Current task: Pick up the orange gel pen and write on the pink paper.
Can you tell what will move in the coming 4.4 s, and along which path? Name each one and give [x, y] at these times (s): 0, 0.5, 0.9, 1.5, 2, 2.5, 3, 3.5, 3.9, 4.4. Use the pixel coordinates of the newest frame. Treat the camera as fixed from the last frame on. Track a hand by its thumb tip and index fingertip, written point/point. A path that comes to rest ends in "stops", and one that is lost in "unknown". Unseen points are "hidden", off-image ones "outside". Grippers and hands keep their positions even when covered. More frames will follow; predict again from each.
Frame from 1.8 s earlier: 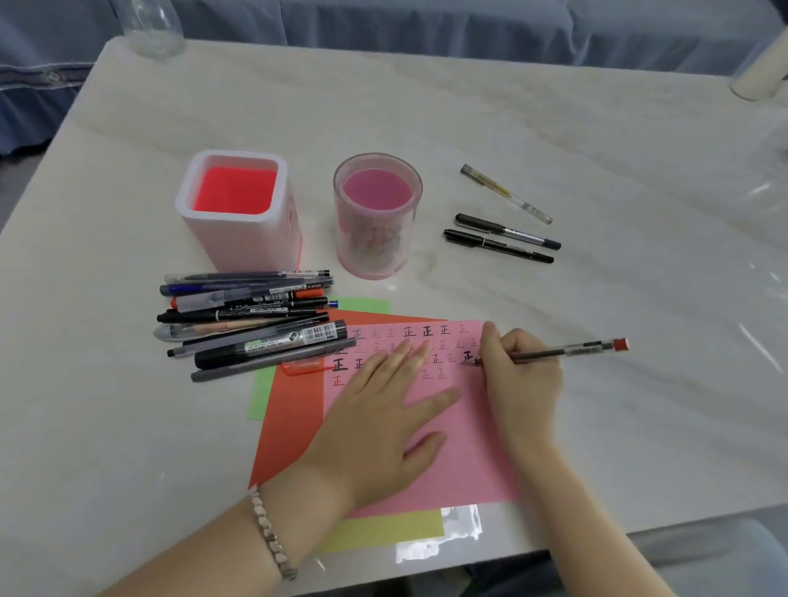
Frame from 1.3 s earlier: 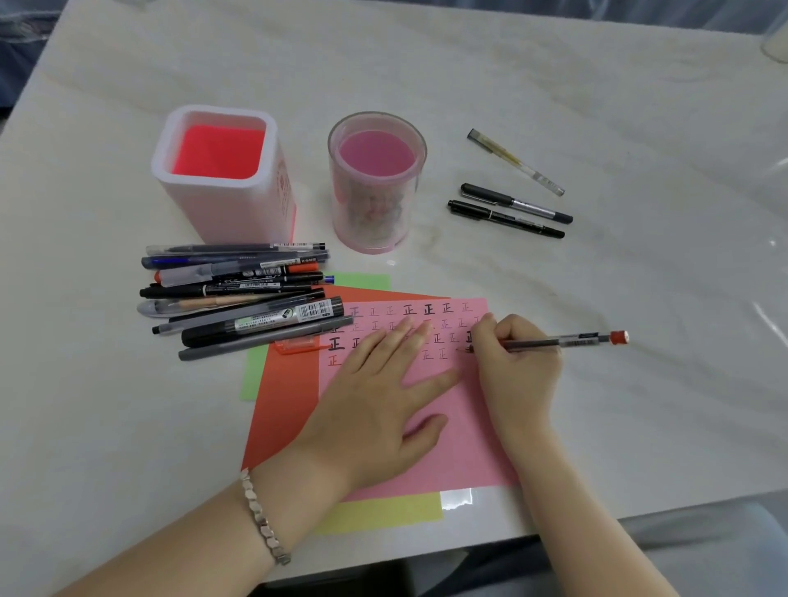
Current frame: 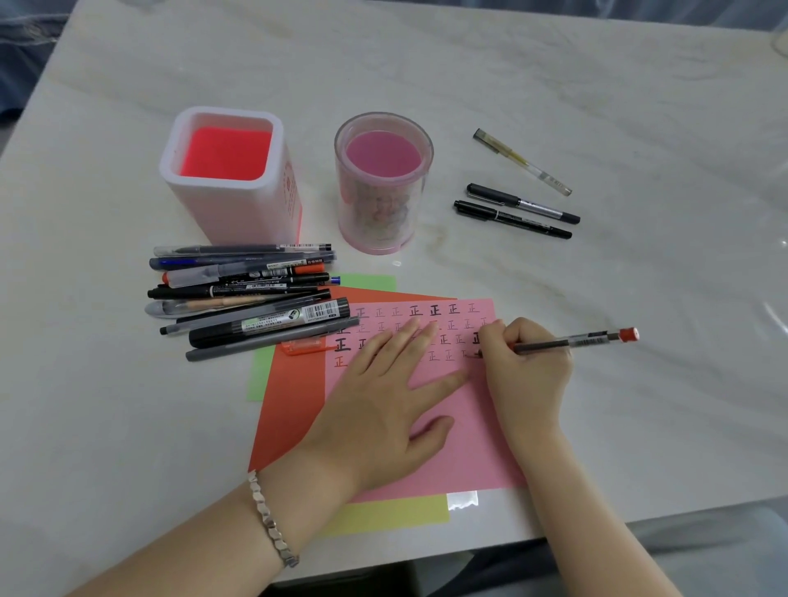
orange gel pen: [558, 343] [557, 344] [557, 344] [576, 353] [553, 365] [525, 379] [517, 394] [499, 404] [508, 405] [341, 303]
orange pen cap: [305, 347] [305, 347] [305, 347] [305, 347] [324, 360] [347, 377] [359, 399] [359, 410] [314, 375] [264, 336]
left hand: [447, 411]/[462, 373] [446, 412]/[464, 372] [446, 411]/[464, 372] [443, 407]/[457, 373] [309, 346]/[313, 341] [362, 382]/[367, 363] [387, 407]/[394, 383] [404, 417]/[421, 393] [413, 404]/[426, 417] [299, 330]/[307, 317]
right hand: [490, 327]/[501, 361] [486, 321]/[497, 359] [487, 328]/[496, 361] [511, 312]/[512, 356] [483, 324]/[485, 369] [512, 329]/[446, 358] [491, 328]/[430, 380] [471, 358]/[418, 411] [477, 366]/[424, 410] [522, 223]/[506, 198]

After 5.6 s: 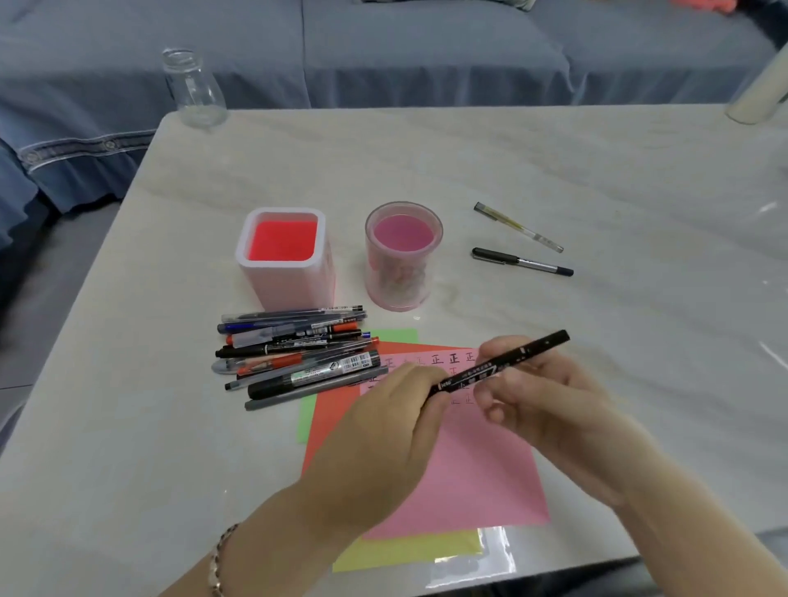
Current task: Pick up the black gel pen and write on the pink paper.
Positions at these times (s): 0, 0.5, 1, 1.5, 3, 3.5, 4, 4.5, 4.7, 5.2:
slim black marker: [496, 364] [500, 404] [589, 397] [613, 401] [542, 385] [520, 386] stops
black marker cap: hidden [429, 441] [364, 419] [319, 404] stops
pink paper: [448, 437] [448, 437] [448, 437] [443, 435] [396, 437] stops
orange paper: [331, 415] [331, 415] [331, 415] [341, 434] [439, 346] stops
left hand: [455, 391]/[460, 385] [469, 427]/[471, 440] [345, 427]/[349, 398] [477, 451]/[490, 413] [439, 448]/[445, 417] [441, 452]/[455, 420] stops
right hand: [495, 394]/[475, 370] [459, 376]/[476, 413] [561, 362]/[555, 390] [566, 353]/[543, 363] [493, 355]/[497, 393] [473, 361]/[481, 399] [474, 362]/[481, 400] [474, 368]/[483, 402] stops

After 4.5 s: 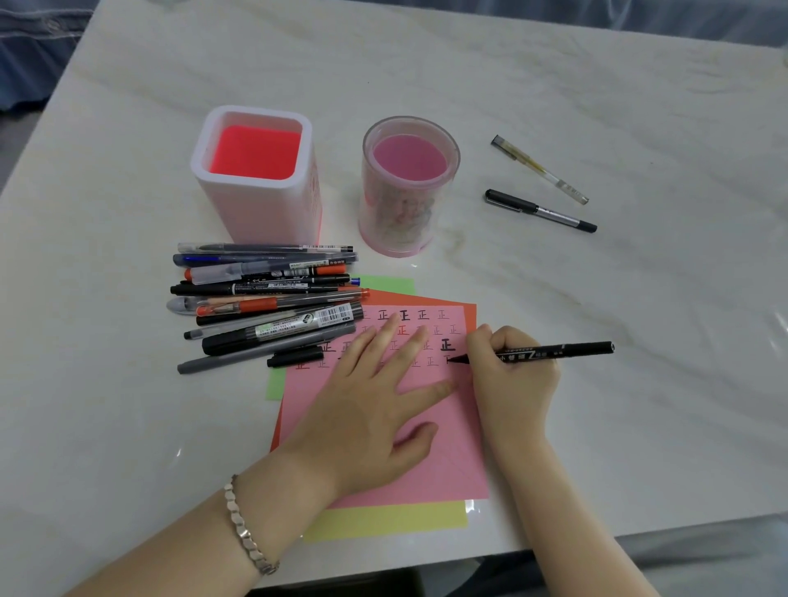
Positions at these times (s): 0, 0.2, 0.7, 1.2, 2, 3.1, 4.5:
slim black marker: [532, 353] [531, 354] [528, 353] [535, 354] [576, 376] [574, 373] [346, 297]
black marker cap: [295, 357] [295, 357] [295, 357] [295, 357] hidden [392, 363] hidden
left hand: [430, 420]/[452, 383] [430, 420]/[452, 383] [431, 419]/[451, 384] [431, 421]/[452, 384] [309, 355]/[311, 350] [402, 369]/[404, 367] [324, 298]/[329, 297]
right hand: [478, 329]/[486, 368] [479, 331]/[484, 368] [475, 329]/[483, 370] [482, 333]/[491, 370] [521, 334]/[517, 370] [591, 314]/[482, 347] [551, 212]/[547, 170]

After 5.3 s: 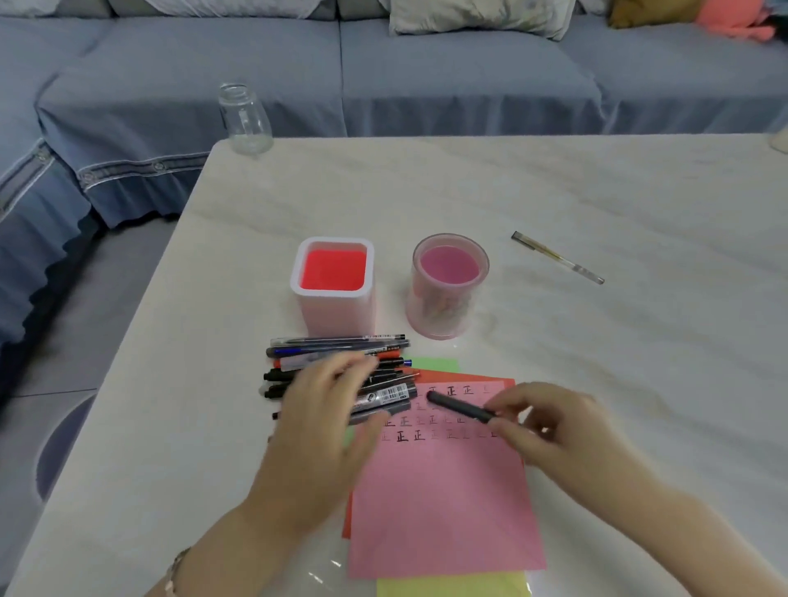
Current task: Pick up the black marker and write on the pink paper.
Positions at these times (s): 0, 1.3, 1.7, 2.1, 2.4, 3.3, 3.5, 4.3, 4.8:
black and silver gel pen: [490, 417] [489, 492] [504, 480] [571, 477] [561, 475] [599, 488] [609, 466] [484, 437] [472, 441]
black gel pen cap: [457, 405] [318, 445] [300, 461] stops
pink paper: [442, 473] [435, 474] [439, 475] [441, 473] [447, 470] [484, 474] [492, 463] [487, 460] [487, 460]
orange paper: [468, 377] [468, 377] [468, 377] [468, 377] [507, 396] [443, 382] [376, 428] [379, 481] [379, 481]
left hand: [379, 401]/[369, 357] [319, 449]/[324, 441] [414, 504]/[393, 442] [427, 530]/[399, 443] [429, 531]/[397, 443] [445, 505]/[422, 444] [451, 496]/[432, 435] [412, 509]/[420, 472] [412, 508]/[420, 473]
right hand: [488, 421]/[486, 428] [445, 482]/[450, 462] [451, 501]/[475, 456] [528, 478]/[532, 464] [499, 476]/[529, 454] [560, 473]/[576, 479] [582, 418]/[570, 410] [441, 405]/[448, 450] [430, 413]/[437, 455]

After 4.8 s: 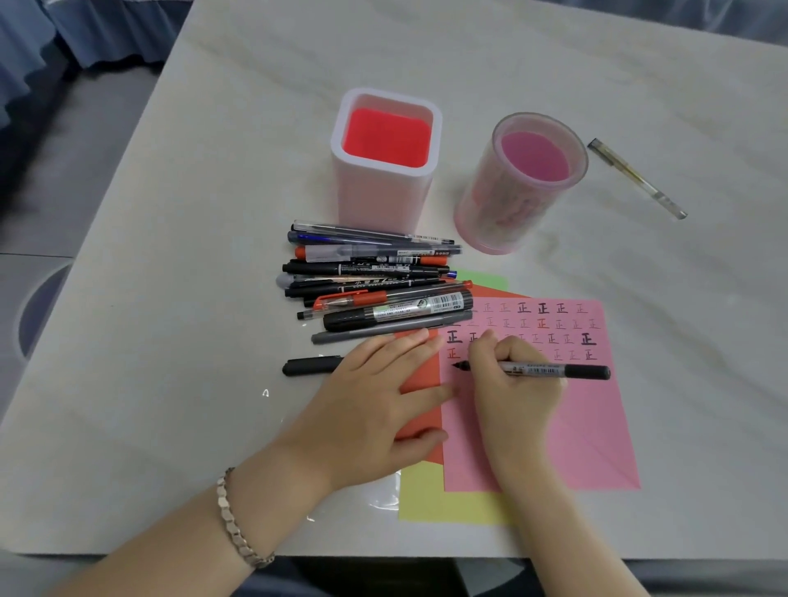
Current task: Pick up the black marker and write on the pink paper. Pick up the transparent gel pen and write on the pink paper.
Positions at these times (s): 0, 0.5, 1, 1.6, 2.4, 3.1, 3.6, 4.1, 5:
black and silver gel pen: [532, 369] [532, 366] [532, 366] [528, 366] [564, 375] [597, 377] [634, 383] [548, 364] [399, 288]
black gel pen cap: [314, 366] [314, 366] [314, 366] [314, 366] [314, 366] [342, 354] [444, 374] [467, 368] hidden
left hand: [443, 426]/[452, 393] [443, 422]/[452, 389] [442, 422]/[451, 389] [443, 422]/[450, 389] [442, 417]/[447, 385] [371, 359]/[380, 365] [506, 381]/[493, 370] [542, 377]/[540, 379] [399, 284]/[395, 278]
right hand: [479, 332]/[485, 378] [483, 332]/[488, 377] [481, 338]/[487, 378] [475, 336]/[483, 378] [514, 330]/[509, 376] [602, 330]/[540, 350] [640, 325]/[607, 395] [536, 314]/[524, 385] [643, 197]/[648, 150]

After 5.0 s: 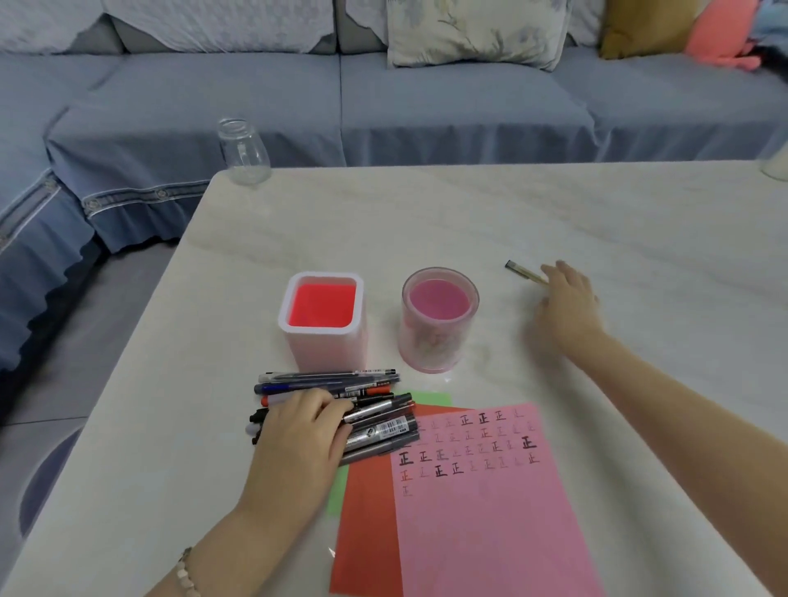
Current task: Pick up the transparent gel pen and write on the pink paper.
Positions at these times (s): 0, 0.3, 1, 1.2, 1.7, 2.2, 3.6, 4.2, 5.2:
transparent gel pen: [547, 283] [555, 307] [506, 405] [508, 437] [541, 440] [550, 472] [500, 476] [517, 507] [568, 507]
transparent pen cap: [521, 270] [526, 285] hidden hidden hidden [306, 511] stops
left hand: [345, 418]/[346, 410] [365, 418]/[371, 411] [447, 431]/[448, 438] [459, 463]/[444, 475] [374, 465]/[367, 493] [409, 524]/[422, 487] [422, 545]/[429, 518] [421, 541]/[427, 516] [391, 511]/[406, 480]
right hand: [551, 304]/[545, 267] [571, 311]/[560, 296] [512, 412]/[505, 404] [440, 409]/[458, 459] [486, 409]/[492, 448] [496, 437]/[477, 449] [445, 451]/[456, 491] [447, 484]/[443, 484] [503, 493]/[496, 483]

